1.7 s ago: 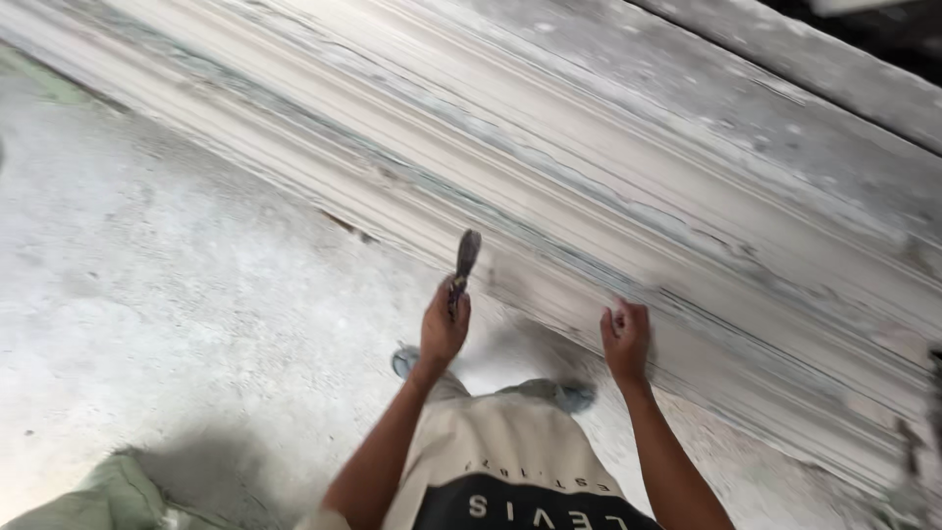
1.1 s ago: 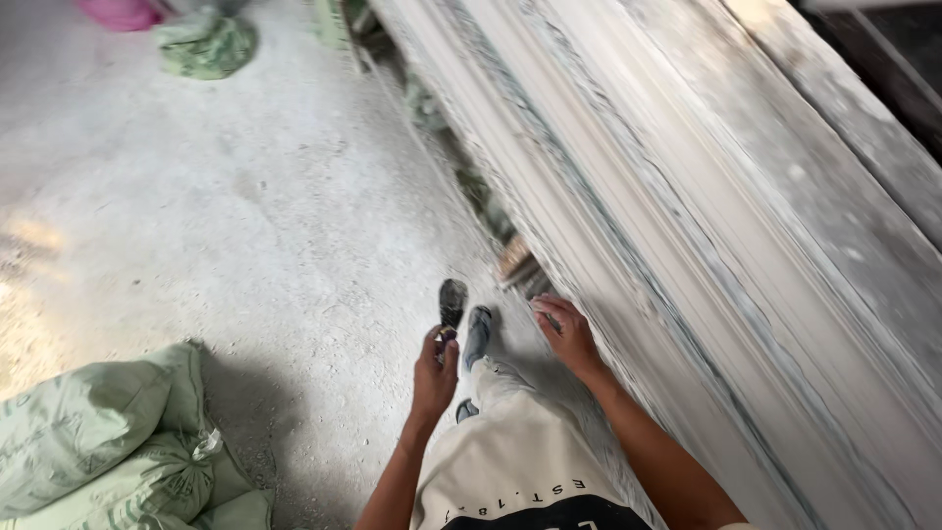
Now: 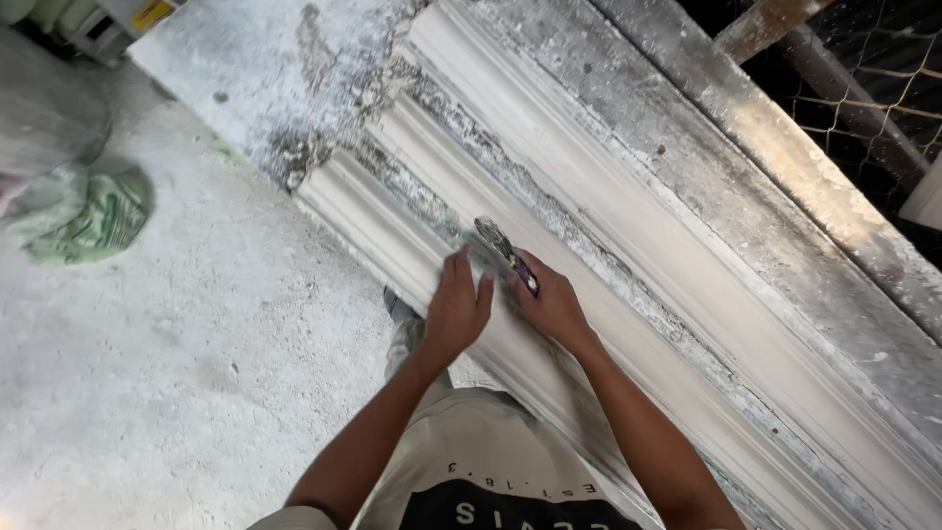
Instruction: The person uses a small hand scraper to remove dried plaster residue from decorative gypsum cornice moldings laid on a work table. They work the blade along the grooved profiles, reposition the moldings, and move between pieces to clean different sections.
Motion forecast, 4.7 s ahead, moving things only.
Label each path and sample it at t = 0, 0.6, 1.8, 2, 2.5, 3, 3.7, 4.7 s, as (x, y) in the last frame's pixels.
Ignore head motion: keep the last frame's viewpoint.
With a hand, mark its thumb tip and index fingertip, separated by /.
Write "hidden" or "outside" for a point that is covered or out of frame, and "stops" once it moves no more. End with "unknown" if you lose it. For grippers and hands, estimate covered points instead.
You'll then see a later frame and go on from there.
small hand scraper with purple handle: (509, 255) (525, 228) (444, 163) (444, 163) (456, 198) (445, 223) (416, 139) (476, 192)
left hand: (486, 277)/(467, 248) (498, 221)/(495, 215) (422, 163)/(420, 150) (418, 162)/(418, 147) (441, 211)/(446, 215) (436, 239)/(432, 237) (390, 119)/(417, 125) (455, 168)/(479, 183)
right hand: (516, 284)/(517, 252) (531, 240)/(527, 220) (449, 174)/(446, 153) (444, 169)/(442, 151) (454, 217)/(460, 224) (527, 323)/(527, 316) (564, 371)/(590, 357) (562, 376)/(588, 358)

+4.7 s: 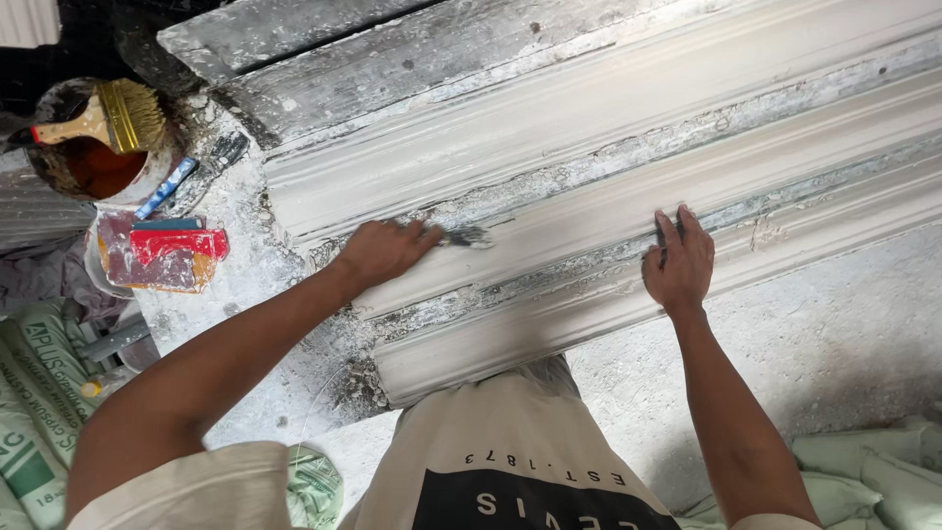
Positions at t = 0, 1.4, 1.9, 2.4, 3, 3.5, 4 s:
small hand scraper with purple handle: (446, 237) (637, 169) (626, 168) (653, 161) (747, 128) (825, 103) (825, 103)
left hand: (413, 245)/(439, 228) (608, 177)/(617, 162) (591, 180)/(611, 157) (628, 177)/(642, 153) (714, 139)/(732, 115) (800, 114)/(804, 95) (789, 115)/(810, 94)
right hand: (657, 247)/(659, 213) (637, 254)/(643, 217) (845, 166)/(862, 145) (831, 168)/(861, 140) (838, 164)/(866, 137) (845, 166)/(874, 136) (870, 191)/(891, 155)

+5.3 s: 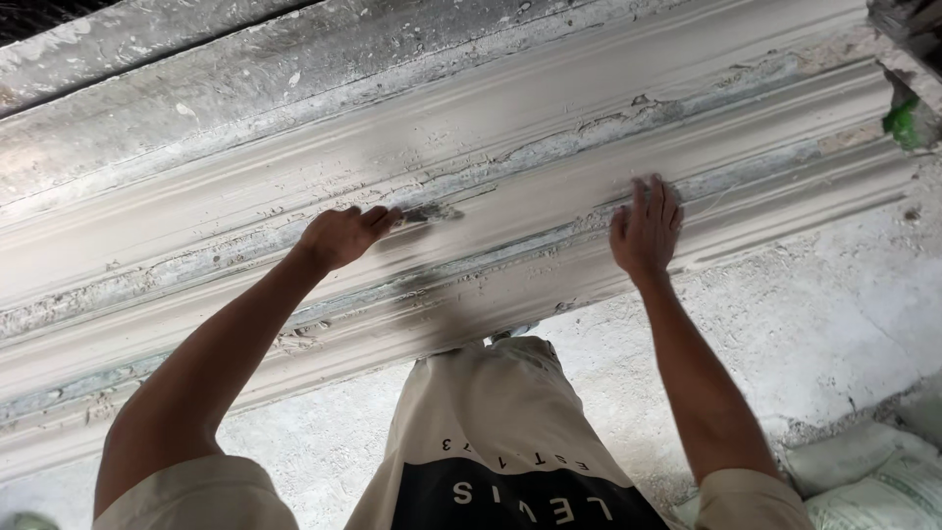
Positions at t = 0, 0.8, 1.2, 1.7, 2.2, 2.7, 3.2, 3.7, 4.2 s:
small hand scraper with purple handle: (411, 216) (447, 209) (538, 177) (654, 140) (642, 142) (715, 121) (770, 107) (813, 90) (844, 84)
left hand: (372, 230)/(399, 206) (405, 226)/(439, 206) (498, 194)/(534, 177) (611, 158)/(648, 138) (610, 158)/(640, 140) (681, 134)/(719, 114) (734, 123)/(761, 104) (785, 104)/(813, 80) (816, 99)/(840, 76)
right hand: (619, 206)/(637, 172) (626, 214)/(636, 181) (629, 217)/(636, 185) (716, 197)/(730, 166) (796, 149)/(822, 112) (792, 160)/(817, 128) stops

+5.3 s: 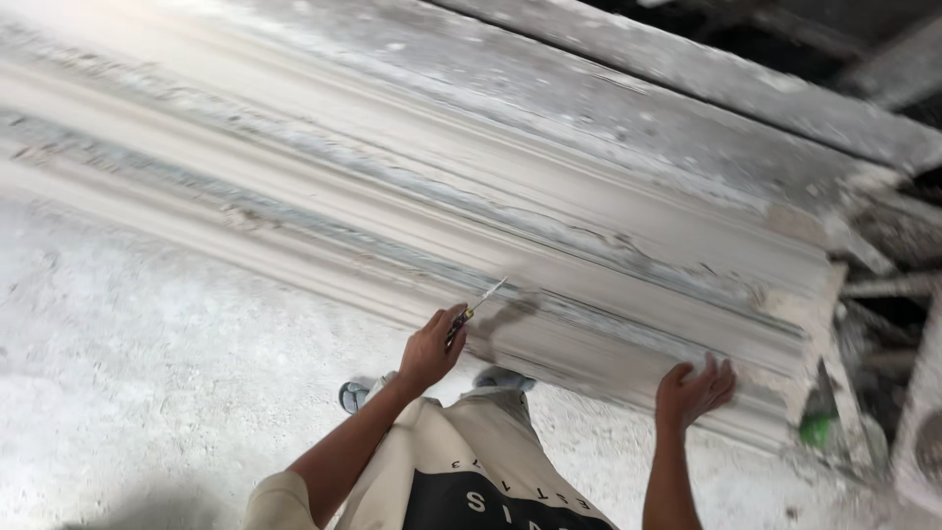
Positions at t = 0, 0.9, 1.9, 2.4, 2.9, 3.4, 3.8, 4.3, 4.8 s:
small hand scraper with purple handle: (469, 311) (85, 372) outside outside outside outside outside outside outside
left hand: (465, 331)/(464, 304) (99, 385)/(80, 379) outside outside (13, 87)/(18, 101) (7, 92)/outside outside outside outside
right hand: (692, 358)/(715, 347) (207, 241)/(188, 231) (18, 115)/(10, 100) outside outside/(12, 92) outside outside outside outside

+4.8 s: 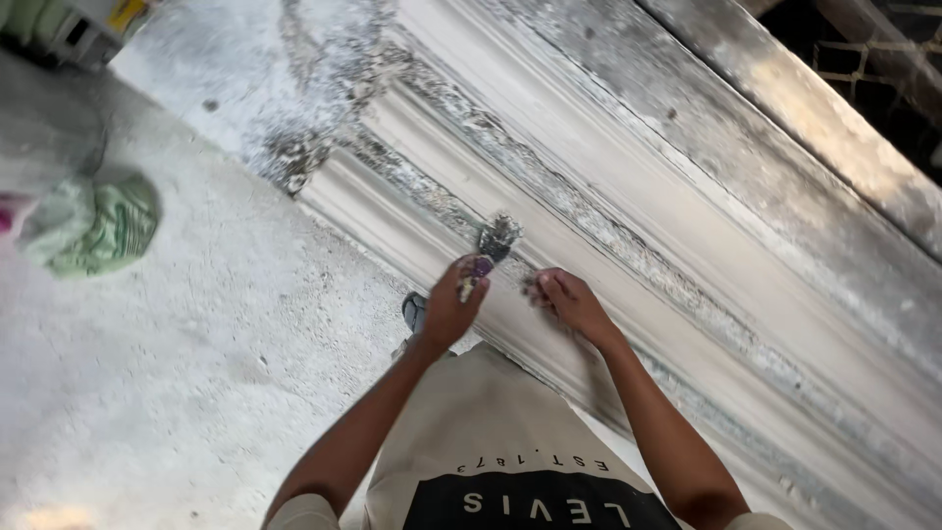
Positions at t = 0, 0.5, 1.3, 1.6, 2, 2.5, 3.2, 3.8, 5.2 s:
small hand scraper with purple handle: (484, 259) (462, 225) (467, 221) (444, 201) (467, 219) (500, 251) (538, 280) (578, 295) (721, 420)
left hand: (484, 281)/(474, 258) (440, 237)/(461, 234) (435, 235)/(454, 228) (425, 221)/(446, 216) (442, 239)/(465, 230) (472, 268)/(496, 260) (519, 299)/(535, 285) (559, 308)/(573, 296) (700, 419)/(715, 425)
right hand: (546, 276)/(532, 281) (665, 396)/(686, 386) (653, 396)/(673, 381) (670, 405)/(686, 391) (676, 406)/(694, 392) (674, 409)/(693, 397) (674, 404)/(692, 394) (767, 470)/(796, 467) (783, 488)/(819, 488)

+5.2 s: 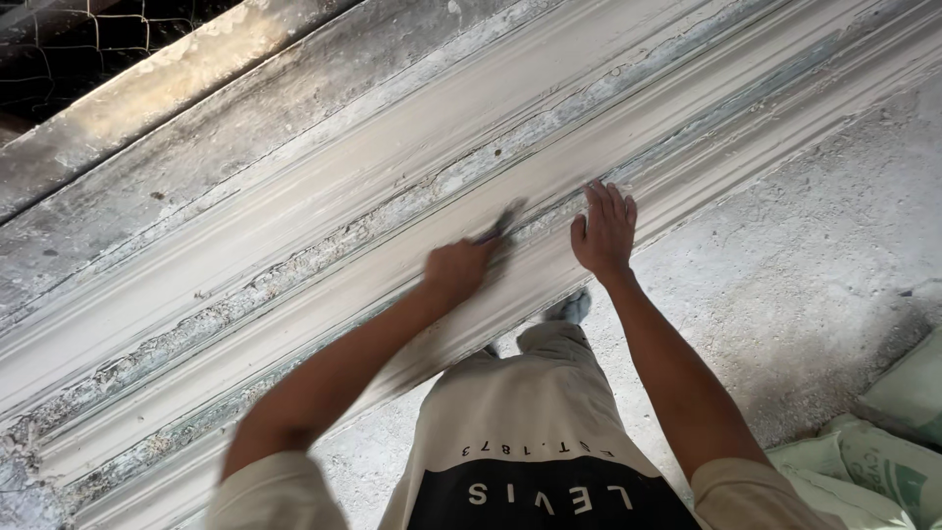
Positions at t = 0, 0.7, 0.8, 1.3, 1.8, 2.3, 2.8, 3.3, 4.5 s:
small hand scraper with purple handle: (493, 234) (488, 228) (484, 230) (507, 220) (544, 206) (578, 187) (588, 179) (614, 162) (740, 96)
left hand: (480, 259)/(500, 239) (489, 251)/(491, 234) (478, 251)/(481, 235) (510, 245)/(511, 226) (543, 226)/(541, 215) (574, 213)/(579, 193) (584, 202)/(589, 183) (616, 183)/(617, 165) (736, 122)/(735, 106)
right hand: (576, 207)/(585, 174) (677, 141)/(700, 103) (707, 112)/(730, 73) (712, 108)/(730, 72) (718, 110)/(732, 72) (719, 107)/(736, 70) (717, 109)/(736, 75) (811, 52)/(840, 7) (850, 30)/outside

